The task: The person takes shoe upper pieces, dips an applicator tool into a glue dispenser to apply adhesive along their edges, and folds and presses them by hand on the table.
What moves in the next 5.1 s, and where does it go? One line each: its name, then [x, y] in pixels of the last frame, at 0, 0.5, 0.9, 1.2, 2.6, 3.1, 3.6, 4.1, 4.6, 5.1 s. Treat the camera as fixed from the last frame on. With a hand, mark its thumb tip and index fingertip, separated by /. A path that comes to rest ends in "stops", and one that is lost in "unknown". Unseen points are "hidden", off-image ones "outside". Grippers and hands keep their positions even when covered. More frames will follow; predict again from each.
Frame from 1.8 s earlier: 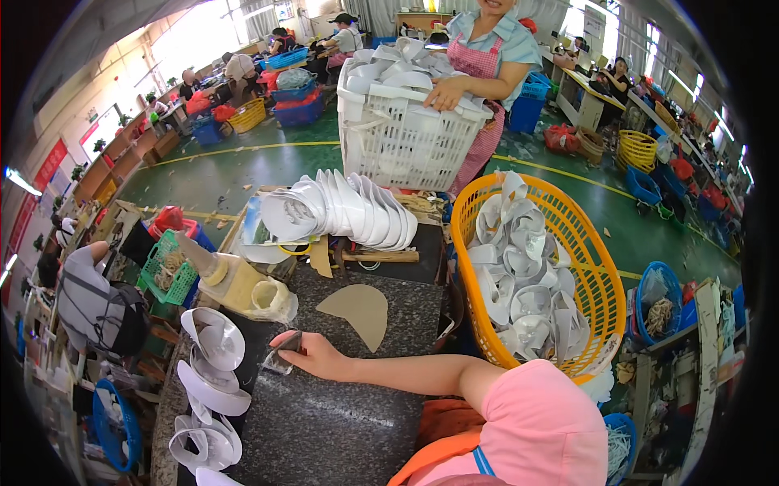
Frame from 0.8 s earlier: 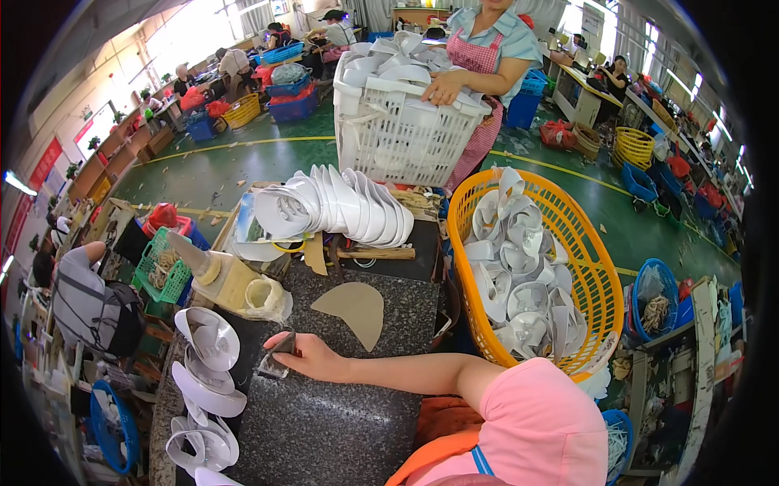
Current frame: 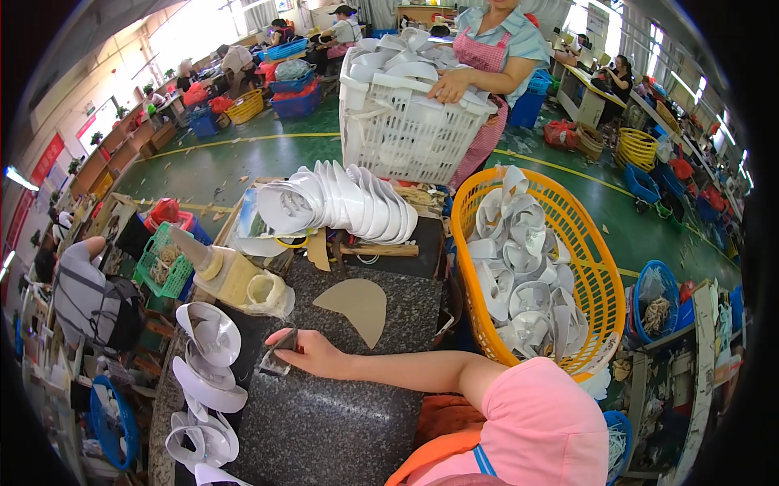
dark flat glue brush: [281, 351] [286, 352] [288, 313] [292, 297] [249, 275] stops
white shoe upper piece: [218, 476] outside outside outside [229, 482] outside outside outside outside outside
left hand: outside/[228, 482] outside outside outside outside outside outside outside outside outside
right hand: [278, 355]/[269, 344] [285, 349]/[277, 341] [287, 307]/[283, 298] [288, 288]/[284, 282] [263, 284]/[271, 274] [270, 454]/[260, 445] [290, 470]/[252, 457] outside/[304, 472] outside/[322, 475] outside/[318, 475]

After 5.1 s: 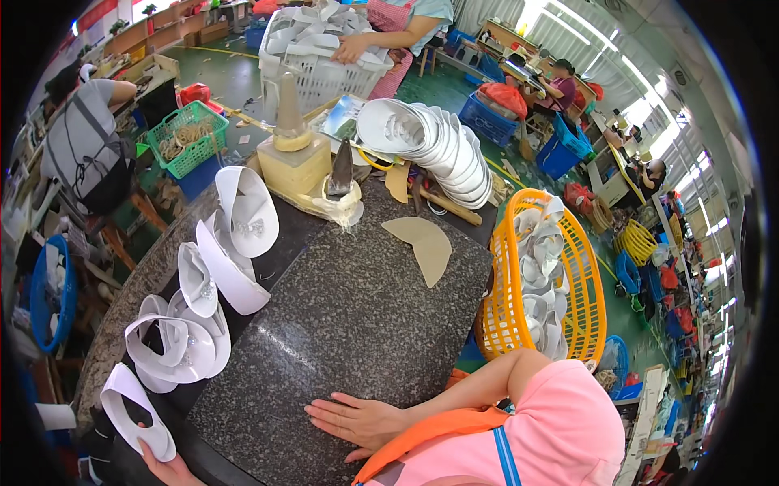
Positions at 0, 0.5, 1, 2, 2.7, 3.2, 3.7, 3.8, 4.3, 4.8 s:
left hand: [135, 441]/[133, 426] [135, 441]/[134, 425] [136, 442]/[134, 426] [136, 426]/[130, 409] stops

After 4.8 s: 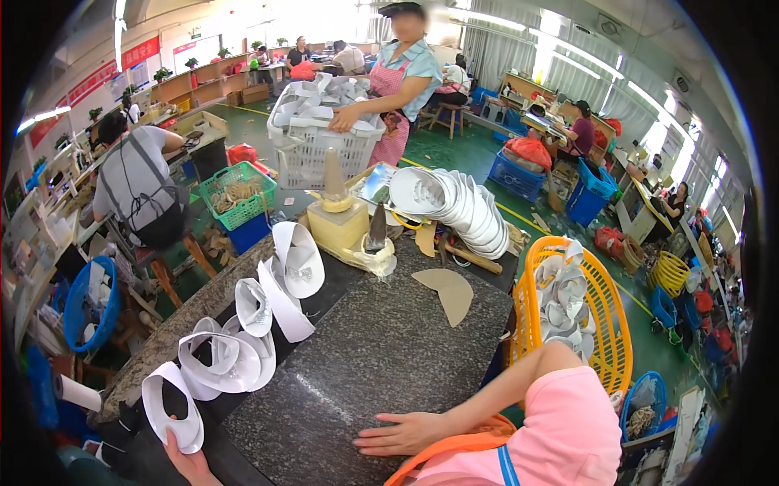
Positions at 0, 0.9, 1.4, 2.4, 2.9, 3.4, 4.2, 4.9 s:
white shoe upper piece: [172, 407] [170, 406] [152, 403] [146, 403] [143, 403] hidden hidden [151, 410]
right hand: [395, 465]/[361, 449] [282, 428]/[256, 393] [272, 442]/[244, 407] [268, 441]/[240, 423] [270, 436]/[246, 425] [272, 440]/[245, 423] [284, 443]/[255, 418] [369, 455]/[336, 444]

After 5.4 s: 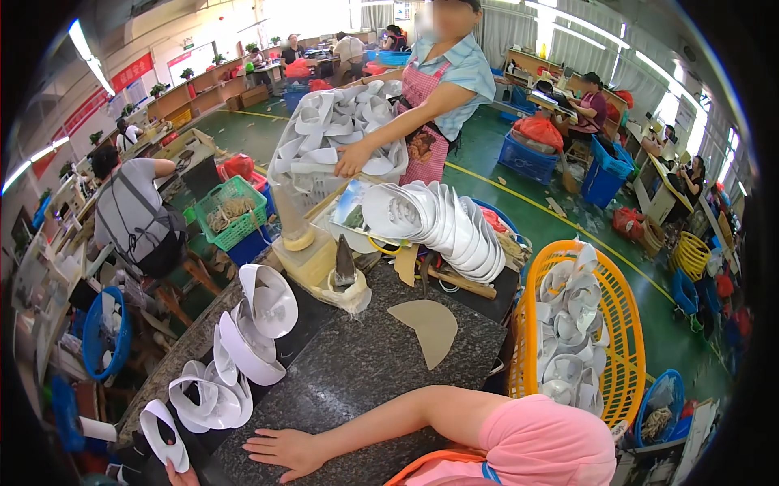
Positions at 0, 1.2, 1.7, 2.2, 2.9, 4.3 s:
white shoe upper piece: [163, 435] [162, 438] [163, 438] [163, 438] [166, 437] [168, 410]
left hand: [164, 460]/[171, 453] [171, 465]/[170, 458] [170, 466]/[171, 459] [165, 463]/[171, 456] [167, 461]/[165, 447] [165, 436]/[165, 425]
right hand: [287, 483]/[252, 456] outside outside/[247, 467] outside/[283, 483] outside [304, 473]/[277, 457]

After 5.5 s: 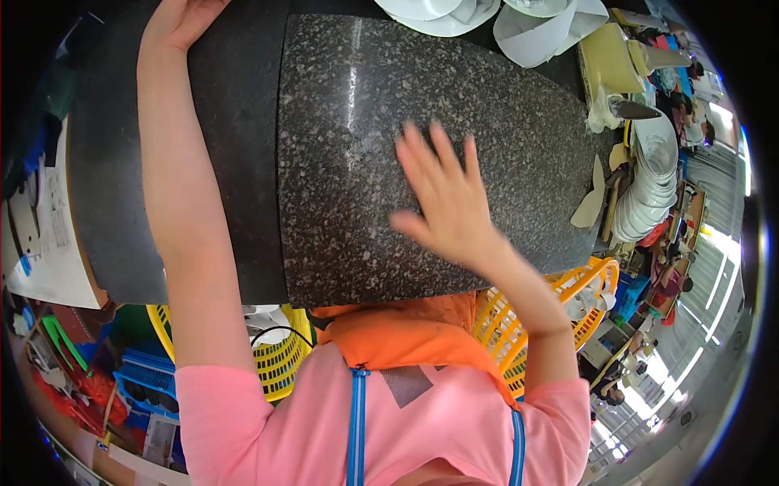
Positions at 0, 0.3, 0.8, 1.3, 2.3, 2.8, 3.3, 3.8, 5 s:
white shoe upper piece: hidden hidden hidden hidden outside [388, 45] [505, 157] [523, 133] [595, 141]
left hand: outside outside outside outside [174, 32]/[167, 15] [337, 92]/[335, 49] [468, 185]/[466, 133] [497, 149]/[485, 109] [498, 245]/[528, 221]
right hand: [391, 216]/[406, 146] [380, 247]/[386, 173] [375, 264]/[378, 188] [405, 328]/[368, 311] [425, 269]/[418, 219] [444, 245]/[449, 207] [508, 180]/[489, 162] [519, 173]/[499, 157] [584, 179]/[567, 147]

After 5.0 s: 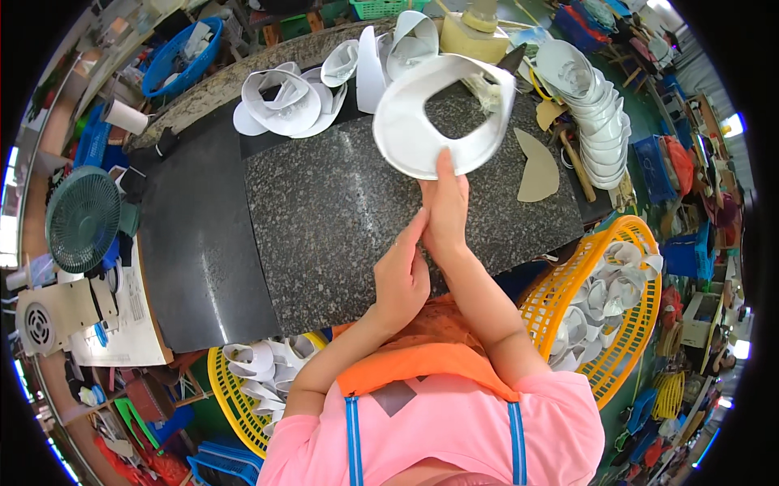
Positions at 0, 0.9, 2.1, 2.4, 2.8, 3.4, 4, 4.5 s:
dark flat glue brush: [511, 62] [508, 61] [379, 174] [381, 193] [387, 191] [371, 182] [406, 183] [508, 73]
white shoe upper piece: [443, 117] [372, 125] [382, 175] [381, 177] [383, 178] [382, 178] [382, 174] [373, 184]
left hand: [416, 247]/[422, 214] [325, 171]/[329, 159] [367, 226]/[372, 212] [368, 232]/[371, 219] [368, 234]/[370, 222] [369, 234]/[371, 222] [370, 229]/[369, 220] [318, 222]/[320, 214]
right hand: [449, 151]/[434, 140] [510, 72]/[504, 74] [395, 179]/[382, 168] [407, 190]/[383, 186] [396, 189]/[392, 178] [383, 188]/[380, 179] [415, 178]/[406, 175] [509, 78]/[514, 70]

